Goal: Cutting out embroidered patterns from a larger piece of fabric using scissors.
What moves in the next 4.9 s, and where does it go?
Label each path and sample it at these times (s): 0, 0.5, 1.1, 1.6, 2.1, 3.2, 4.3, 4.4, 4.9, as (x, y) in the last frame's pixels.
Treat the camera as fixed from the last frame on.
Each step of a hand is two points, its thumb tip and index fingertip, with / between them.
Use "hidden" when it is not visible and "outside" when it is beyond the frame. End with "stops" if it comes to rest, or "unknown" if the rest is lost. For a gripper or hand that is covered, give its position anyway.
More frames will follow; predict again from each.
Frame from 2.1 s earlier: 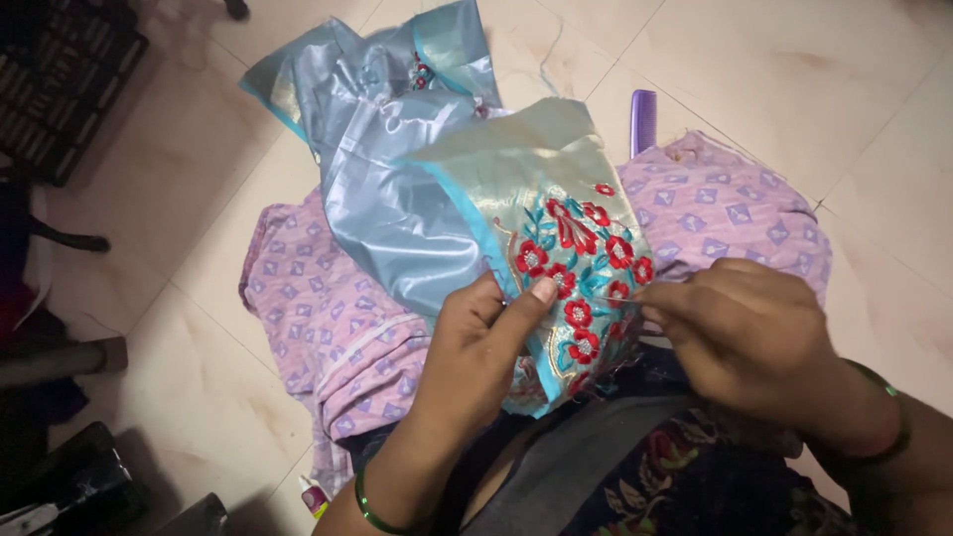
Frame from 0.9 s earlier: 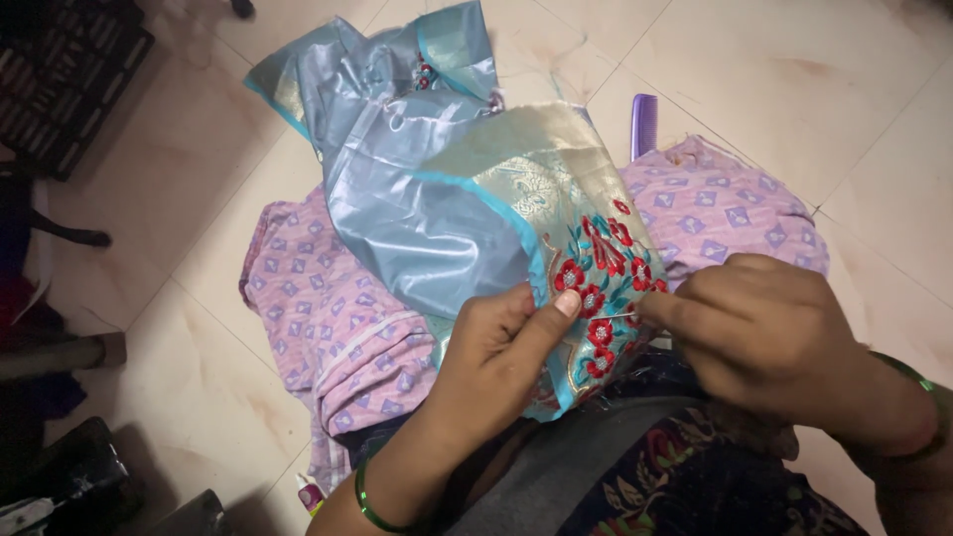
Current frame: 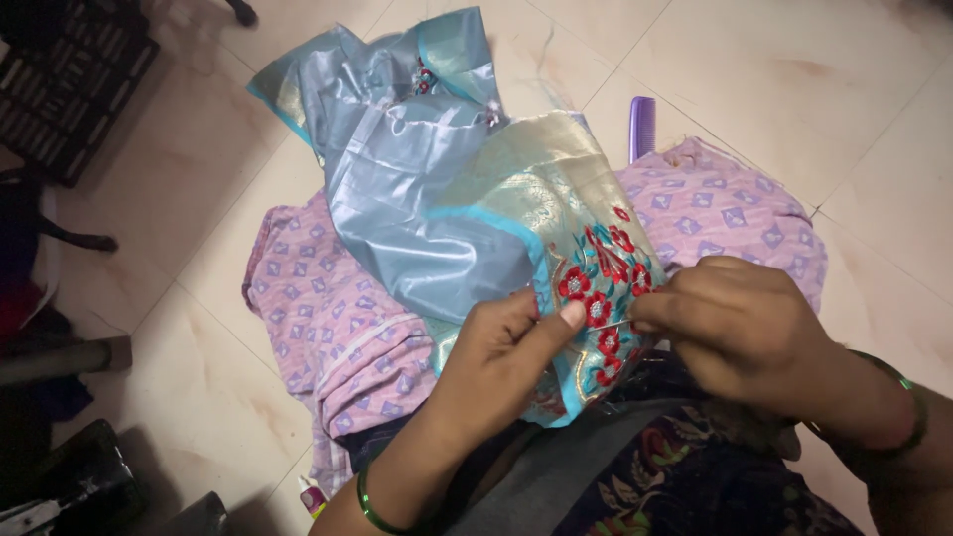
blue satin fabric with red floral embroidery: (482, 208) (492, 232) (482, 207) (479, 207) (476, 210) (481, 206) (475, 205) (477, 204) (482, 199)
thin metal needle: (615, 325) (780, 88) (601, 297) (600, 304) (602, 310) (611, 316) (612, 312) (609, 314) (616, 318)
left hand: (573, 312)/(592, 333) (617, 407)/(588, 411) (583, 339)/(579, 294) (582, 346)/(574, 294) (582, 346)/(577, 302) (578, 331)/(595, 337) (576, 335)/(582, 318) (578, 338)/(584, 318) (583, 341)/(587, 326)
right hand: (675, 336)/(637, 313) (784, 113)/(782, 118) (622, 314)/(624, 295) (623, 326)/(624, 303) (628, 330)/(627, 308) (623, 324)/(631, 310) (638, 331)/(636, 309) stops

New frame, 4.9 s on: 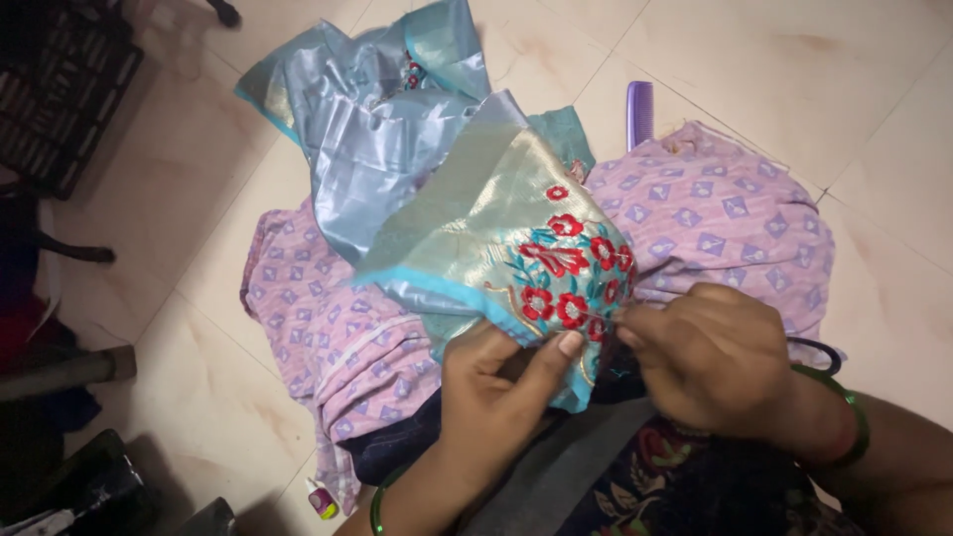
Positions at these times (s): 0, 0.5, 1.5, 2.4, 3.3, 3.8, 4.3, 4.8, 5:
blue satin fabric with red floral embroidery: (462, 201) (465, 202) (478, 220) (469, 217) (473, 208) stops
thin metal needle: (605, 319) (603, 317) hidden (605, 334) (598, 325) (595, 320) (597, 308) (603, 297) (603, 303)
left hand: (571, 343)/(575, 327) (562, 339)/(574, 322) (590, 364)/(596, 330) (554, 342)/(569, 365) (545, 287)/(533, 321) (539, 287)/(564, 314) (520, 298)/(558, 337) (544, 315)/(564, 346) (549, 319)/(565, 340)
right hand: (623, 327)/(627, 313) (629, 329)/(631, 315) (756, 212)/(735, 197) (677, 332)/(627, 309) (706, 506)/(690, 498) (653, 322)/(615, 308) (652, 318)/(619, 297) (657, 302)/(627, 284) (643, 304)/(623, 291)

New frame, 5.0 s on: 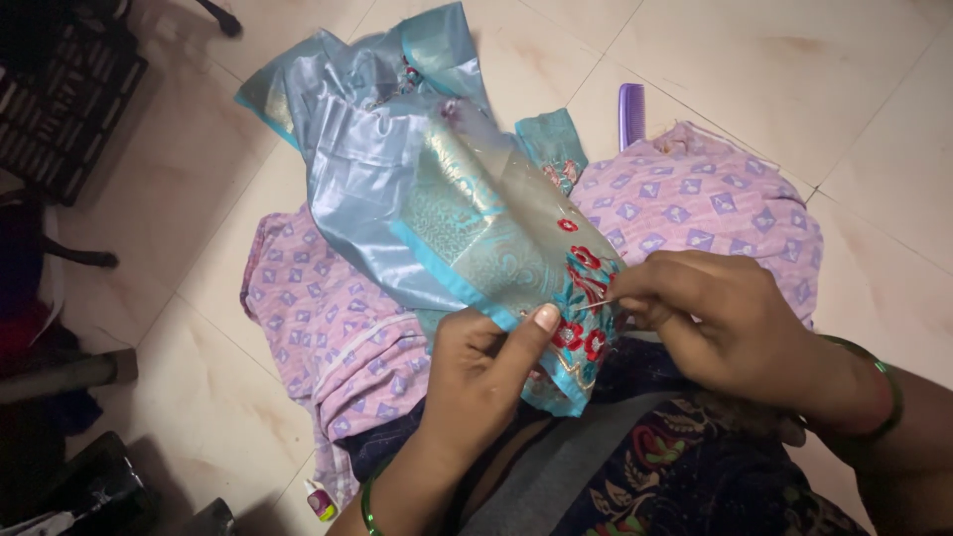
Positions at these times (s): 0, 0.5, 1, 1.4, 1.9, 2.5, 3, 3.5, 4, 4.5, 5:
blue satin fabric with red floral embroidery: (465, 208) (469, 204) (461, 210) (464, 208) (464, 208) (443, 213) (428, 229) (418, 228) (430, 226) (435, 217) (439, 223)
thin metal needle: (600, 302) (593, 304) (587, 306) (585, 314) hidden hidden (563, 321) (555, 328) (557, 332) stops
left hand: (546, 318)/(563, 339) (522, 279)/(544, 295) (525, 291)/(553, 311) (534, 295)/(560, 320) (523, 304)/(548, 315) (461, 331)/(499, 289) (491, 330)/(515, 302) (490, 334)/(512, 296) (536, 343)/(546, 319) (494, 324)/(498, 294) (497, 324)/(509, 285)
right hand: (639, 302)/(619, 290) (642, 351)/(610, 350) (619, 314)/(611, 298) (613, 319)/(608, 304) (617, 324)/(594, 310) (603, 304)/(586, 288) (596, 334)/(579, 315) (572, 338)/(573, 320) (568, 313)/(578, 310) (617, 303)/(617, 288) (575, 348)/(577, 331)

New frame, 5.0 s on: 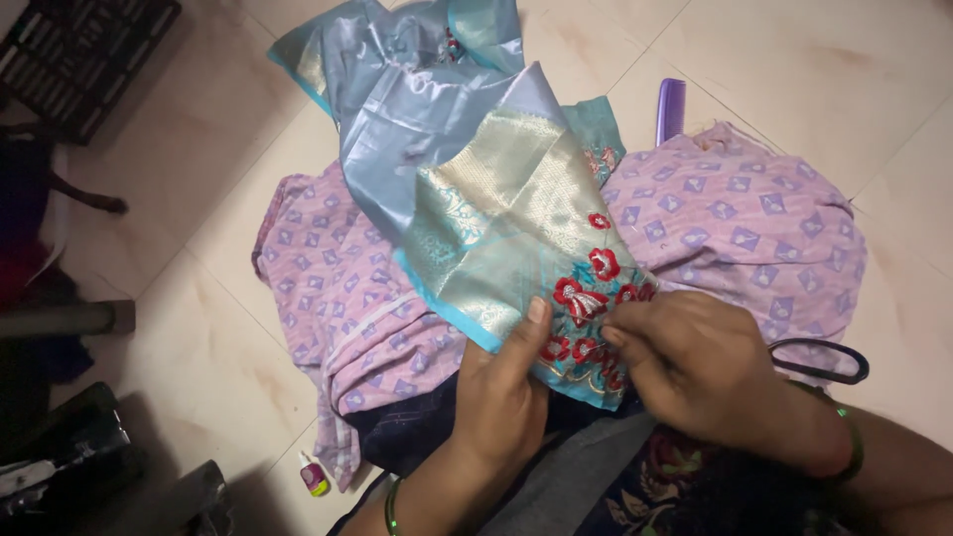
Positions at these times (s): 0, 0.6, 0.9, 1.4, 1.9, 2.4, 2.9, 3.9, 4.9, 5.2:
blue satin fabric with red floral embroidery: (484, 194) (486, 190) (485, 191) (486, 190) (494, 182) (499, 183) (489, 186) (488, 184) (499, 181) (500, 181)
thin metal needle: (594, 326) (582, 340) (599, 317) (596, 330) (628, 300) (619, 308) hidden hidden (612, 305) (611, 306)
left hand: (534, 303)/(547, 266) (538, 304)/(555, 267) (537, 303)/(553, 263) (542, 306)/(558, 269) (527, 308)/(560, 271) (530, 313)/(555, 272) (549, 292)/(534, 261) (553, 293)/(545, 261) (557, 291)/(565, 262) (560, 290)/(573, 263)
right hand: (609, 338)/(614, 320) (607, 358)/(610, 339) (620, 336)/(626, 318) (621, 335)/(618, 324) (645, 316)/(652, 299) (637, 323)/(646, 307) (631, 341)/(640, 328) (620, 320)/(628, 307) stops

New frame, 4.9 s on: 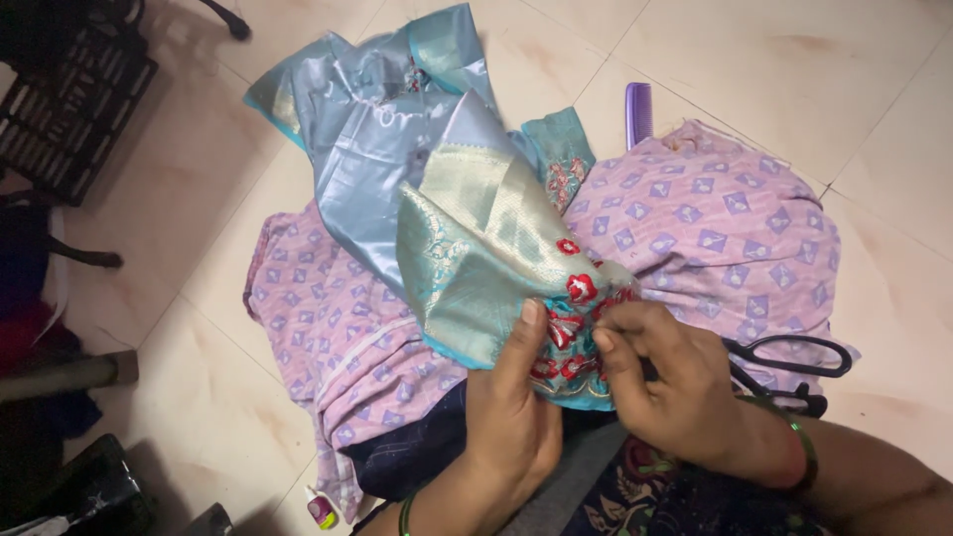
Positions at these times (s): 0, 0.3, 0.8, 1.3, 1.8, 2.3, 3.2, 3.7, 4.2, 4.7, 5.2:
blue satin fabric with red floral embroidery: (462, 208) (463, 208) (463, 221) (489, 204) (478, 202) (476, 204) (479, 201) (471, 203) (471, 199) (468, 207) (470, 207)
thin metal needle: (585, 317) (584, 319) (588, 315) (593, 312) (597, 308) (597, 310) (609, 304) (615, 301) (621, 316) (620, 328) (622, 328)
left hand: (527, 310)/(536, 279) (530, 309)/(544, 279) (584, 345)/(587, 331) (526, 308)/(534, 271) (516, 313)/(531, 272) (526, 319)/(542, 287) (507, 301)/(539, 269) (500, 307)/(527, 269) (504, 312)/(531, 293) (514, 322)/(534, 299) (515, 324)/(537, 298)
right hand: (600, 332)/(610, 322) (600, 332)/(607, 320) (637, 285)/(633, 285) (613, 337)/(619, 314) (621, 329)/(629, 308) (637, 324)/(631, 302) (655, 297)/(649, 282) (652, 321)/(646, 293) (674, 323)/(648, 298) (685, 330)/(641, 302) (682, 336)/(642, 301)

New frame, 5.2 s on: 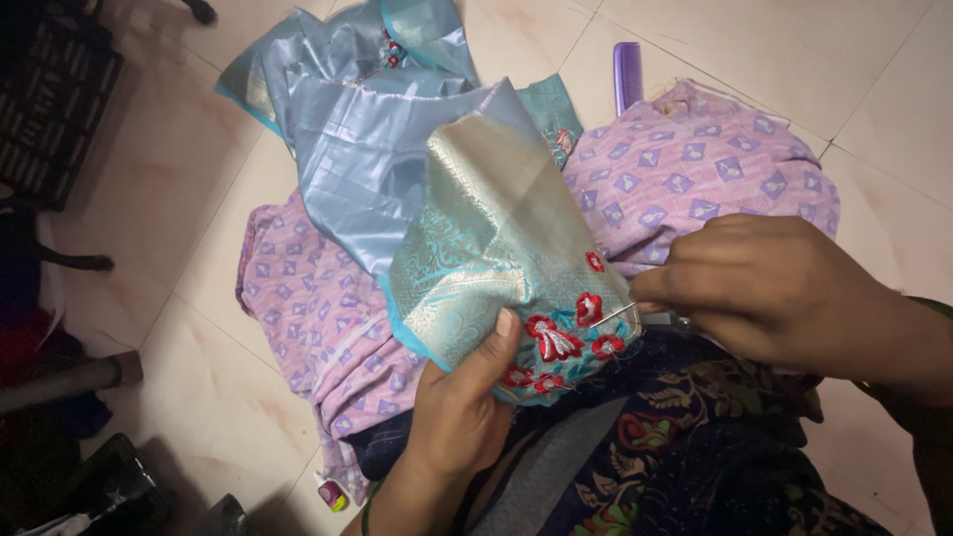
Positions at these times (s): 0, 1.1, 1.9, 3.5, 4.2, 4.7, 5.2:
blue satin fabric with red floral embroidery: (447, 197) (457, 186) (450, 201) (347, 269) (480, 127) (719, 33) (745, 60)
thin metal needle: (614, 314) hidden (629, 221) hidden hidden hidden hidden
left hand: (500, 316)/(523, 287) (565, 321)/(540, 280) (458, 270)/(487, 238) (399, 390)/(419, 396) (451, 259)/(462, 201) (598, 180)/(597, 141) (662, 170)/(710, 155)
right hand: (676, 319)/(633, 285) (692, 383)/(687, 415) (660, 233)/(658, 221) (609, 211)/(587, 196) (891, 245)/(887, 256) (916, 242)/(940, 231) (878, 268)/(902, 245)

